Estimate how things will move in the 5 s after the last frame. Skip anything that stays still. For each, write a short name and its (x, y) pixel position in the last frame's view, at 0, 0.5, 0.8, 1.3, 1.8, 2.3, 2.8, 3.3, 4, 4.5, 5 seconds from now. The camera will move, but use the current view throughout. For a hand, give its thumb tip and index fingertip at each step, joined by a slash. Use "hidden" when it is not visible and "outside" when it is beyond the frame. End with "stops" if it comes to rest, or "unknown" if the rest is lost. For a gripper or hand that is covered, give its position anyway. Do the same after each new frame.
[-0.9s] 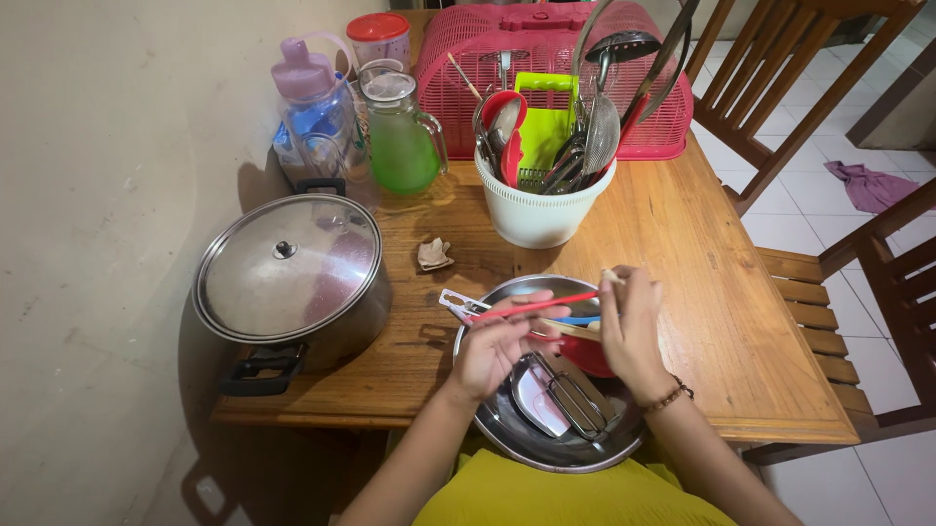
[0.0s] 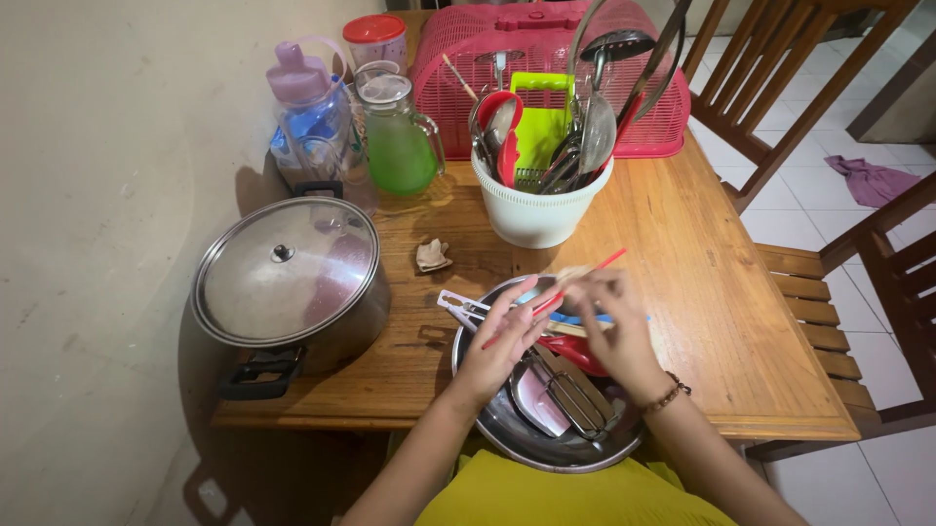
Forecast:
red chopstick: (554, 298) (539, 316) (535, 316) (543, 316) (547, 311) (547, 307) (549, 305) (550, 303) (555, 301) (545, 303) (548, 303)
crumpled beige tissue: (573, 278) (558, 293) (551, 299) (575, 286) (564, 293) (579, 280) (585, 282) (557, 293) (557, 295) (597, 270) (563, 290)
left hand: (524, 312)/(532, 278) (537, 317)/(537, 298) (533, 309)/(529, 294) (545, 322)/(529, 295) (539, 313)/(531, 292) (534, 316)/(534, 295) (540, 316)/(541, 294) (529, 308)/(534, 295) (493, 290)/(532, 299) (497, 290)/(529, 306) (530, 298)/(540, 303)
right hand: (578, 298)/(570, 286) (556, 308)/(549, 300) (551, 314)/(543, 307) (569, 305)/(563, 298) (559, 305)/(557, 297) (574, 302)/(565, 288) (577, 294)/(573, 284) (554, 308)/(547, 299) (559, 313)/(548, 303) (586, 295)/(578, 288) (555, 306)/(548, 298)

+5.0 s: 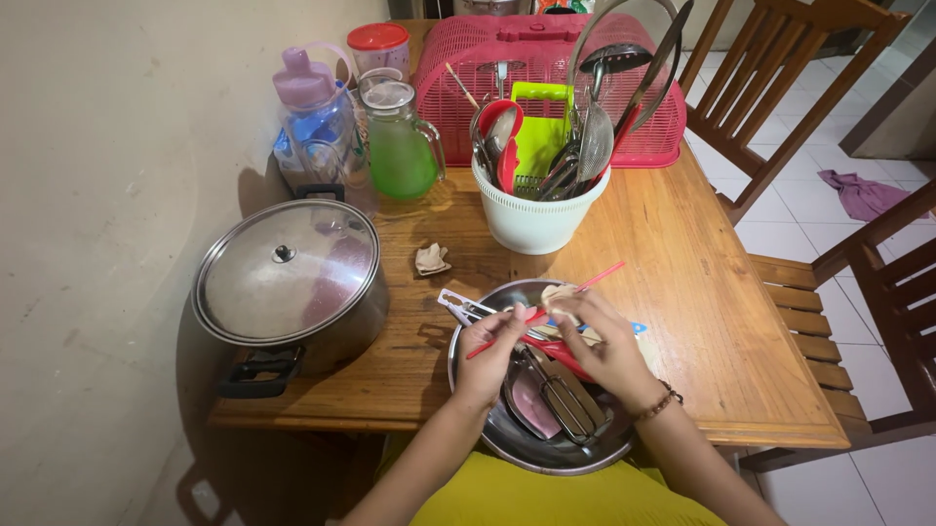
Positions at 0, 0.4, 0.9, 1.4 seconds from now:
red chopstick: (544, 311) (546, 311) (546, 315) (507, 315)
left hand: (527, 306)/(536, 311) (536, 313)/(540, 307) (541, 319)/(540, 306) (527, 314)/(528, 303)

